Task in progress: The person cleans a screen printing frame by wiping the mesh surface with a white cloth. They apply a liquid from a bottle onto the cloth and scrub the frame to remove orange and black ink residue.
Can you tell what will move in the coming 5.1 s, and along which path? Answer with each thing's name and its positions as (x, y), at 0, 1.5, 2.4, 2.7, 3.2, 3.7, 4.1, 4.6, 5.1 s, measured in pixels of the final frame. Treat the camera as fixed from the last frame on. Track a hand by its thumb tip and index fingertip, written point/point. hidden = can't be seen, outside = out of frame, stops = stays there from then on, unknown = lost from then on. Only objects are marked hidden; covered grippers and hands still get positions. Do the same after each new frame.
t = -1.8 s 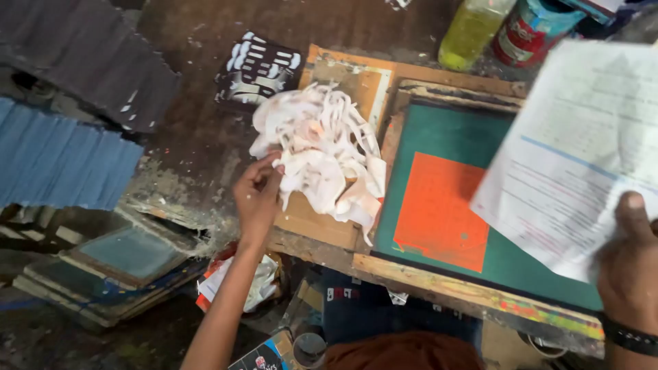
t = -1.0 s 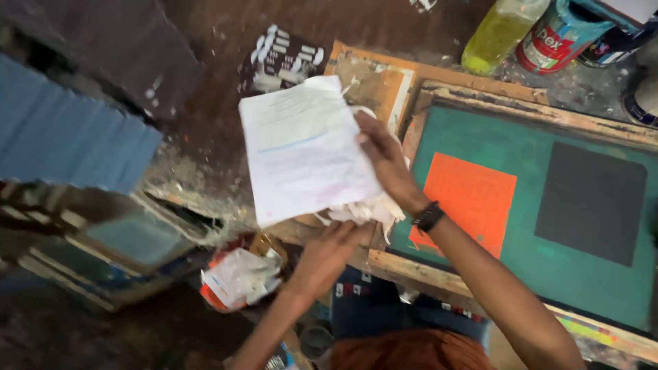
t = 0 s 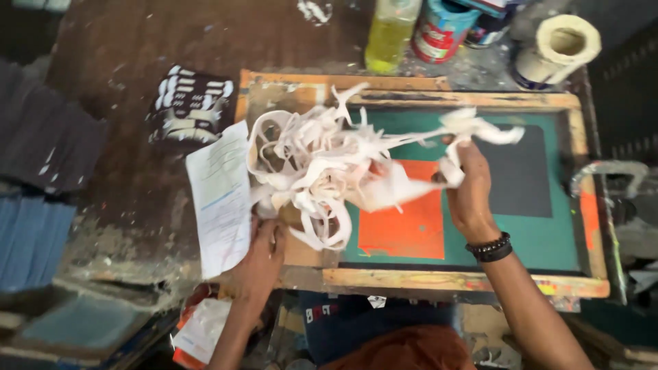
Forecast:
tangled bundle of white cloth strips: (324, 170) (327, 183) (361, 182) (387, 198) (388, 195) (388, 189) (389, 196) (409, 200) (377, 205)
left hand: (281, 232)/(278, 218) (270, 162)/(280, 159) (322, 196)/(320, 176) (338, 203)/(338, 168) (366, 195)/(350, 185) (382, 242)/(388, 221) (402, 216)/(388, 172) (419, 197)/(419, 191) (367, 135)/(369, 125)
right hand: (469, 143)/(451, 140) (426, 208)/(416, 189) (431, 134)/(420, 148) (485, 134)/(467, 147) (538, 167)/(514, 166) (528, 174)/(510, 163) (529, 185)/(514, 185) (501, 183)/(501, 191) (403, 211)/(393, 222)

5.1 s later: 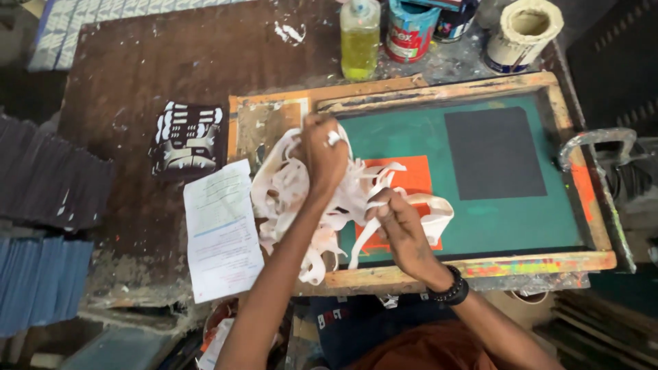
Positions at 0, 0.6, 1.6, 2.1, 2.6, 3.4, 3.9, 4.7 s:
tangled bundle of white cloth strips: (319, 200) (309, 188) (312, 192) (297, 200) (313, 195) (332, 202) (312, 204) (307, 197)
left hand: (342, 143)/(342, 133) (239, 110)/(234, 100) (238, 78)/(237, 79) (200, 96)/(204, 95) (257, 109)/(236, 86) (342, 146)/(341, 150) (280, 108)/(279, 104) (228, 112)/(234, 104)
right hand: (376, 208)/(370, 221) (417, 275)/(413, 262) (399, 224)/(386, 225) (406, 324)/(413, 325) (495, 191)/(476, 205) (507, 195)/(491, 204) (429, 282)/(436, 299) (462, 242)/(452, 253)

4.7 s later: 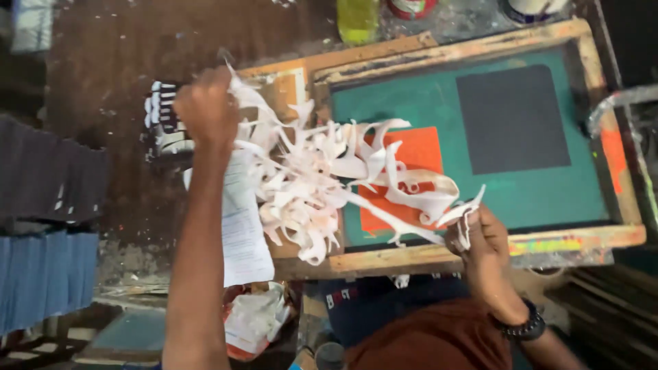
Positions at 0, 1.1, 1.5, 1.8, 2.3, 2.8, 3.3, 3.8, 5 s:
tangled bundle of white cloth strips: (311, 177) (305, 181) (324, 167) (321, 178) (332, 190) (334, 174) (328, 177) (320, 183) (306, 171)
left hand: (224, 89)/(228, 79) (150, 82)/(148, 78) (317, 106)/(321, 80) (342, 187)/(345, 174) (343, 166)/(323, 165) (311, 90)/(312, 81) (304, 104)/(301, 91) (340, 142)/(320, 168) (387, 194)/(383, 145)
right hand: (479, 221)/(467, 233) (505, 287)/(506, 285) (497, 215)/(474, 218) (518, 192)/(496, 201) (507, 183)/(484, 201) (368, 207)/(360, 221) (498, 153)/(494, 149) (561, 167)/(534, 205) (556, 283)/(522, 280)

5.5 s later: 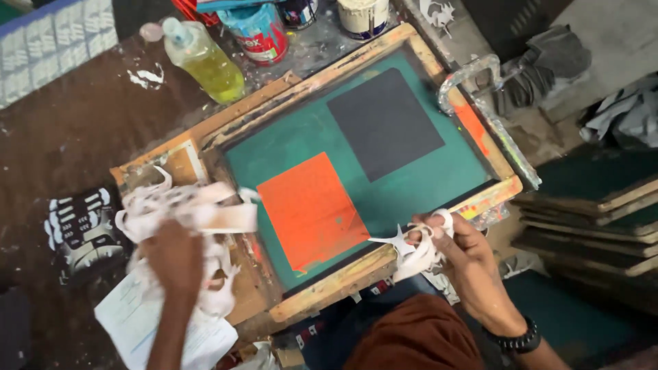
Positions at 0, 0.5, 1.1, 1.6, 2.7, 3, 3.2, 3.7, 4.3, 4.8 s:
tangled bundle of white cloth strips: (187, 231) (158, 243) stops
small white cloth wad: (419, 249) (336, 241) (343, 225) (338, 237) (363, 205) (400, 182) (389, 180) (371, 177) (340, 190) (328, 219)
clear bottle of yellow liquid: (206, 64) (206, 64) (206, 64) (206, 64) (206, 64) (206, 64) (206, 64) (184, 54) (245, 214) (252, 233)
left hand: (197, 236)/(181, 231) (292, 283)/(259, 256) (353, 240)/(339, 213) (321, 232)/(321, 214) (354, 227)/(349, 192) (308, 176)/(282, 137) (227, 93)/(181, 75) (216, 56)/(159, 52) (271, 234)/(229, 186) (283, 255)/(262, 209)
right hand: (436, 230)/(424, 223) (356, 223)/(353, 236) (350, 248)/(342, 187) (359, 248)/(354, 228) (367, 203)/(351, 190) (400, 176)/(392, 168) (395, 175)/(387, 172) (378, 169)/(370, 160) (350, 199)/(349, 172) (335, 227)/(330, 202)

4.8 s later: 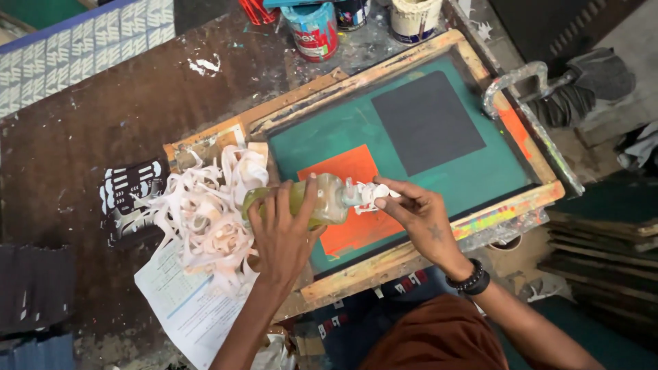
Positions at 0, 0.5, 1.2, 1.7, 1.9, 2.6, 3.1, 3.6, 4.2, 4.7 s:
small white cloth wad: (372, 195) (374, 193) (370, 180) (368, 176) (369, 176) (368, 167) (402, 153) (413, 150) (413, 156) (378, 217)
clear bottle of yellow liquid: (300, 202) (296, 195) (298, 167) (298, 163) (298, 163) (323, 167) (253, 88) (237, 60) (251, 96) (251, 96)
left hand: (324, 229)/(312, 180) (316, 219)/(320, 171) (296, 183)/(327, 145) (299, 175)/(327, 139) (298, 177)/(328, 139) (322, 198)/(318, 140) (279, 100)/(238, 71) (256, 66)/(219, 53) (277, 220)/(253, 202) (259, 211)/(271, 204)
right hand: (380, 203)/(375, 180) (379, 197)/(373, 177) (377, 181)/(366, 171) (376, 176)/(364, 169) (377, 174)/(364, 167) (378, 171)/(368, 162) (415, 157)/(406, 148) (429, 153)/(422, 146) (425, 157)/(418, 146) (391, 228)/(375, 216)

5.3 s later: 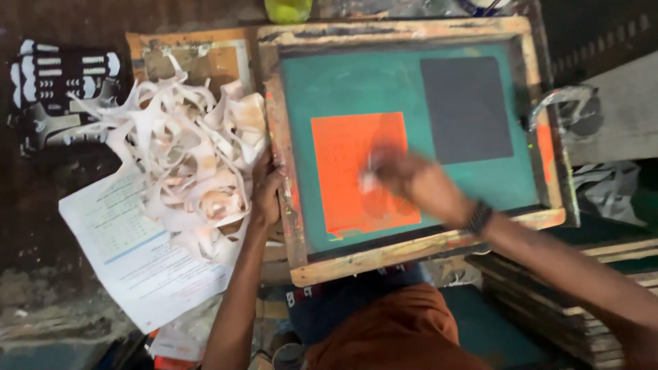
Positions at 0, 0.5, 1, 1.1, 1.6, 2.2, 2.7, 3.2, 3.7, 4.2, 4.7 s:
small white cloth wad: (370, 177) (325, 109) (320, 139) (333, 227) (374, 183) (380, 187) (401, 188) (400, 169) (369, 195) (349, 113) (320, 201)
wooden screen printing frame with green mesh: (406, 147) (409, 138) (413, 135) (407, 134) (402, 144) (405, 142) (398, 145) (394, 141) (401, 142) (412, 144) (416, 144)
left hand: (282, 171)/(281, 140) (283, 171)/(288, 147) (281, 170)/(283, 143) (277, 169)/(281, 143) (275, 173)/(279, 154) (278, 168)/(283, 149) (275, 170)/(278, 146) (271, 167)/(277, 149) (271, 167)/(272, 141) (278, 171)/(281, 146) (280, 168)/(281, 142)
right hand: (383, 190)/(366, 179) (337, 114)/(333, 106) (344, 145)/(330, 139) (347, 215)/(332, 212) (391, 185)/(370, 184) (392, 178)/(384, 175) (429, 191)/(404, 182) (423, 183)/(401, 170) (393, 200)/(371, 196) (365, 126)/(352, 115) (336, 188)/(327, 185)

